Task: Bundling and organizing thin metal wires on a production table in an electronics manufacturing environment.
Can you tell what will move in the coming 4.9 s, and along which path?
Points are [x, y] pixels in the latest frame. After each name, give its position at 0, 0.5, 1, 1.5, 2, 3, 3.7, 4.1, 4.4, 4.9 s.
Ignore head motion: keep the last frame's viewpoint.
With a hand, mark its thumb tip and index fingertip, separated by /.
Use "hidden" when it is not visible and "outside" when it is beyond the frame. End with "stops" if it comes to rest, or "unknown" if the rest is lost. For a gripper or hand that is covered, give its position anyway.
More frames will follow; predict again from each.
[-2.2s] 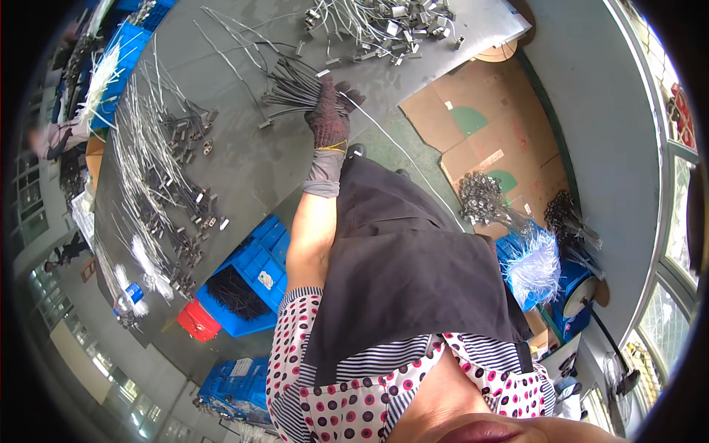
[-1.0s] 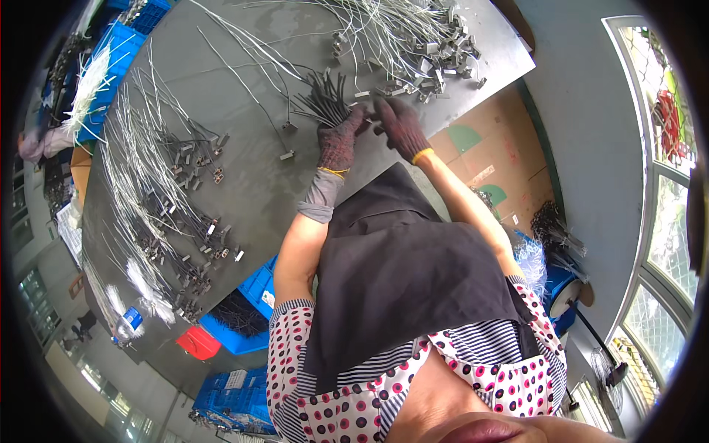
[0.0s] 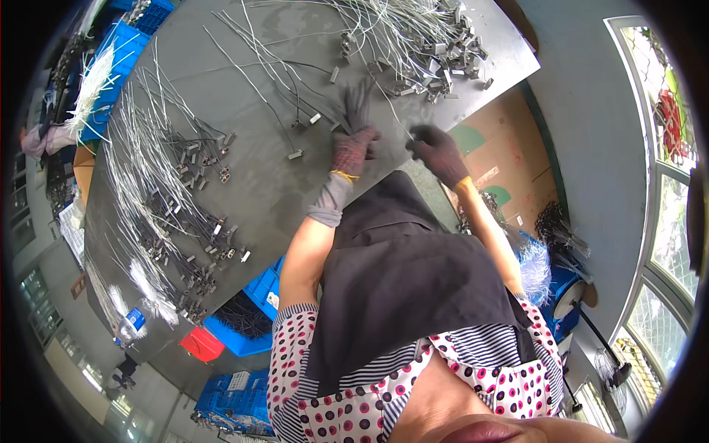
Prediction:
bundle of black sleeves: [354, 109] [369, 105] [320, 90] [350, 87] [323, 83] [337, 92] [350, 93] [317, 98] [297, 111] [279, 108]
silver wire with metal clip: [382, 93] [415, 161] [410, 156] [395, 140] [288, 62] [286, 60] hidden hidden hidden hidden
silver wire with metal clip: hidden hidden hidden hidden hidden [372, 62] [417, 172] [406, 169] [379, 151] [383, 156]
left hand: [371, 128]/[374, 134] [394, 120]/[399, 120] [353, 88]/[356, 89] [375, 104]/[379, 103] [346, 91]/[351, 95] [363, 106]/[366, 111] [378, 103]/[383, 104] [350, 100]/[356, 102] [327, 105]/[334, 105] [309, 98]/[315, 99]
right hand: [412, 144]/[412, 134] [472, 259]/[467, 259] [477, 249]/[472, 249] [421, 160]/[417, 167] [356, 86]/[357, 99] [394, 112]/[396, 111] [458, 254]/[459, 260] [460, 242]/[462, 249] [455, 230]/[459, 236] [461, 234]/[465, 241]

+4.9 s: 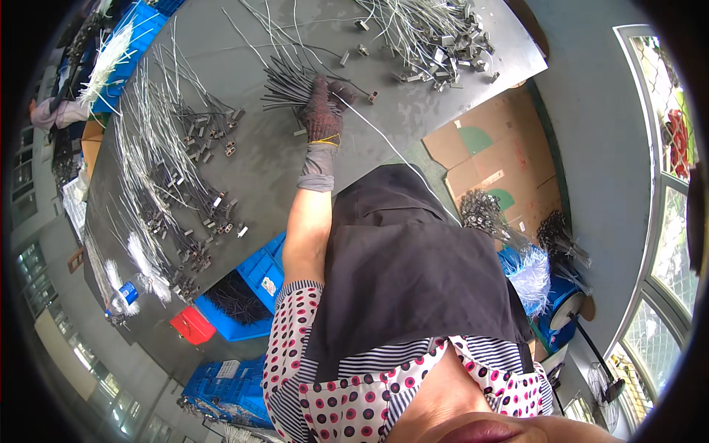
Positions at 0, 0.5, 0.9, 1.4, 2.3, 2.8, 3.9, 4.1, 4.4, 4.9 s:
bundle of black sleeves: [289, 86] [300, 92] [281, 91] [280, 80] [311, 85] [301, 88] [292, 70] [315, 72] [376, 76] [325, 67]
silver wire with metal clip: [388, 142] [381, 140] [336, 112] [262, 65] hidden hidden hidden hidden hidden hidden
silver wire with metal clip: hidden hidden hidden hidden hidden hidden [389, 19] [387, 26] [408, 89] [410, 141]
left hand: [319, 79]/[325, 81] [328, 94]/[336, 96] [319, 89]/[323, 89] [310, 81]/[310, 81] [334, 96]/[335, 100] [312, 97]/[305, 106] [322, 75]/[326, 79] [348, 81]/[351, 81] [401, 90]/[410, 96] [357, 62]/[363, 65]
right hand: [462, 228]/[466, 236] [456, 207]/[461, 215] [399, 153]/[406, 163] [355, 78]/[356, 97] [351, 81]/[363, 78] [351, 86]/[355, 81] [372, 43]/[379, 46] [383, 69]/[382, 68] [425, 179]/[419, 176] [458, 240]/[458, 248]

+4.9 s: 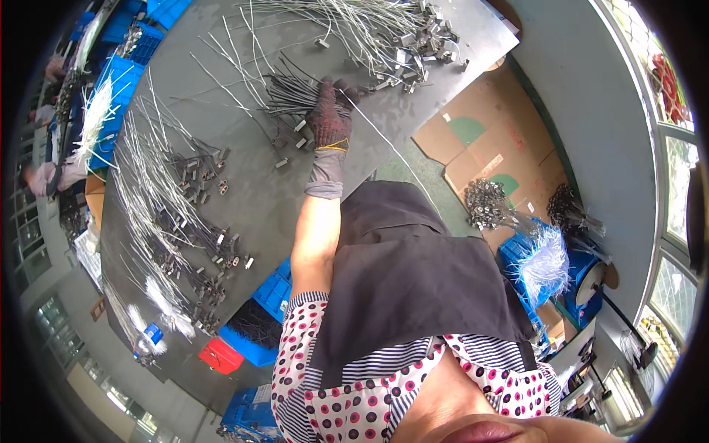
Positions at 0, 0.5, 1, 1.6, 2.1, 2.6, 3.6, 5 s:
bundle of black sleeves: [295, 93] [271, 103] [272, 108] [274, 108] [316, 104] [268, 102] [261, 138] [309, 103]
silver wire with metal clip: [393, 147] [379, 137] [357, 128] [344, 122] [280, 86] [248, 92] hidden hidden
silver wire with metal clip: hidden hidden hidden hidden hidden hidden [327, 51] [418, 159]
left hand: [324, 82]/[331, 83] [300, 91]/[304, 93] [297, 96]/[304, 98] [306, 101]/[312, 102] [345, 118]/[348, 113] [302, 102]/[306, 105] [286, 136]/[293, 136] [343, 96]/[348, 95]
right hand: [462, 236]/[463, 243] [462, 214]/[468, 223] [448, 208]/[455, 211] [428, 185]/[438, 193] [336, 96]/[342, 101] [319, 92]/[321, 103] [348, 85]/[343, 92] [484, 237]/[480, 237]

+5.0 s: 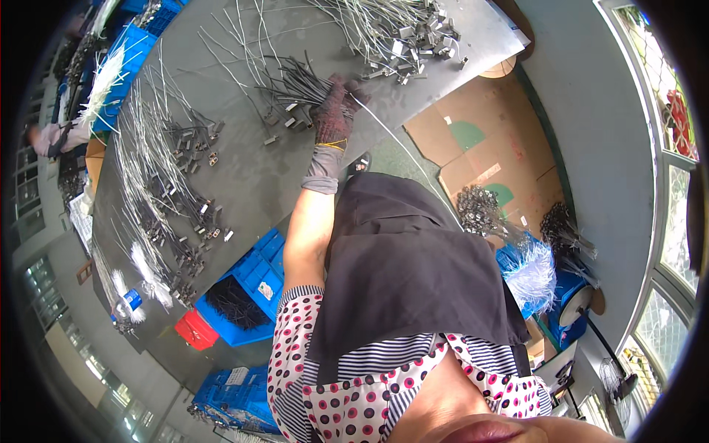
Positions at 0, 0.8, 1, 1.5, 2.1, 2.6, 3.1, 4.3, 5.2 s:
bundle of black sleeves: [304, 85] [343, 86] [330, 75] [316, 91] [340, 88] [313, 84] [331, 94] [355, 90] [330, 71]
silver wire with metal clip: [408, 153] [328, 44] [278, 58] hidden hidden hidden hidden hidden hidden
silver wire with metal clip: hidden hidden hidden [383, 47] [385, 126] [402, 159] [310, 75] hidden hidden
silver wire with metal clip: hidden hidden hidden hidden hidden hidden hidden [415, 56] [423, 156]
left hand: [337, 82]/[342, 81] [364, 119]/[370, 98] [349, 99]/[354, 87] [332, 99]/[334, 109] [367, 96]/[372, 97] [342, 85]/[350, 86] [362, 105]/[369, 105] [373, 109]/[373, 113] [367, 73]/[375, 73]
right hand: [469, 242]/[466, 242] [361, 84]/[361, 90] [353, 68]/[356, 79] [402, 84]/[403, 78] [448, 221]/[448, 225] [461, 231]/[462, 237] [387, 142]/[382, 148] [433, 108]/[432, 106] [458, 251]/[456, 253]

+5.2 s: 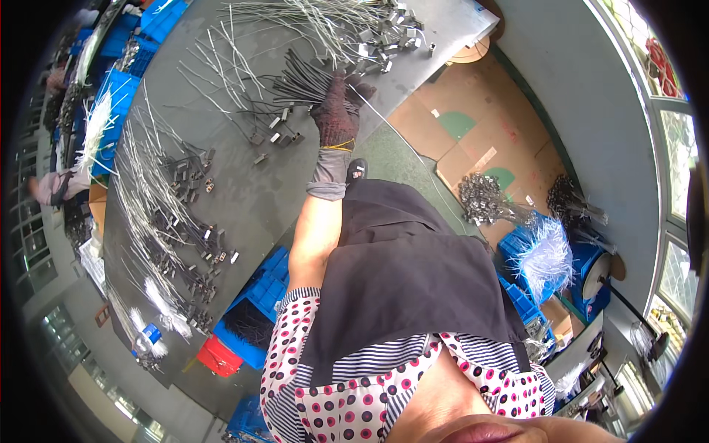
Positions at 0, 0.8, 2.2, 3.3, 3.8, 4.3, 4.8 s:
bundle of black sleeves: [304, 83] [309, 94] [325, 86] [322, 98] [299, 93] [284, 98] [285, 89]
silver wire with metal clip: [410, 150] [310, 94] hidden hidden hidden hidden hidden
silver wire with metal clip: hidden hidden [349, 69] [360, 119] [301, 96] [265, 80] [259, 77]
left hand: [339, 78]/[346, 77] [345, 102]/[351, 105] [351, 96]/[356, 97] [343, 101]/[350, 100] [320, 98]/[326, 91] [314, 103]/[314, 92] [310, 92]/[308, 92]
right hand: [465, 239]/[463, 242] [380, 137]/[383, 148] [391, 118]/[383, 111] [430, 194]/[434, 201] [379, 102]/[377, 117] [318, 93]/[331, 83] [320, 65]/[326, 81]

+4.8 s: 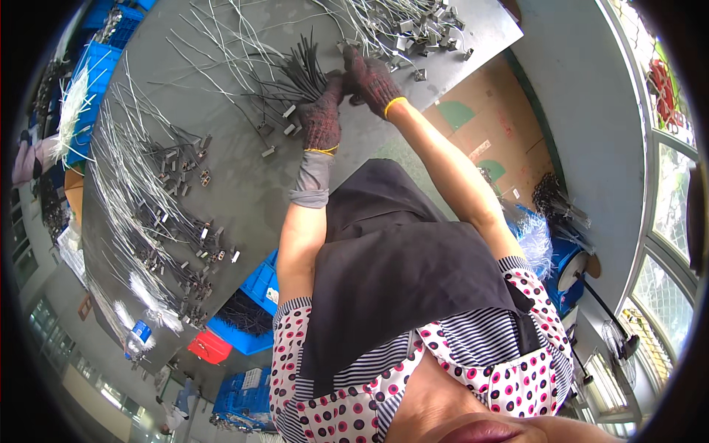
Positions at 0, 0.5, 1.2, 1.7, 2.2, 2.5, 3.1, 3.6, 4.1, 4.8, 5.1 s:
bundle of black sleeves: [305, 73] [319, 75] [343, 71] [300, 89] [343, 95] [294, 81] [328, 69] [371, 94] [378, 94] [329, 78] [333, 94]
silver wire with metal clip: hidden [374, 45] [413, 137] [405, 141] [374, 124] [339, 105] hidden hidden hidden hidden hidden
silver wire with metal clip: hidden hidden hidden hidden hidden hidden [365, 29] [414, 82] [418, 149] [410, 155] [366, 120]
left hand: [336, 81]/[331, 79] [343, 88]/[344, 94] [377, 80]/[385, 78] [353, 92]/[346, 74] [382, 99]/[390, 104] [328, 78]/[342, 88] [330, 84]/[321, 87] [393, 115]/[395, 114] [403, 107]/[408, 107] [366, 114]/[363, 85] [359, 122]/[358, 103]
right hand: [352, 52]/[351, 69] [407, 87]/[408, 82] [461, 228]/[459, 230] [468, 224]/[467, 224] [414, 129]/[405, 140] [393, 127]/[386, 139] [381, 73]/[392, 67] [427, 118]/[434, 106] [463, 245]/[462, 245] [461, 223]/[461, 226] [419, 170]/[417, 167]

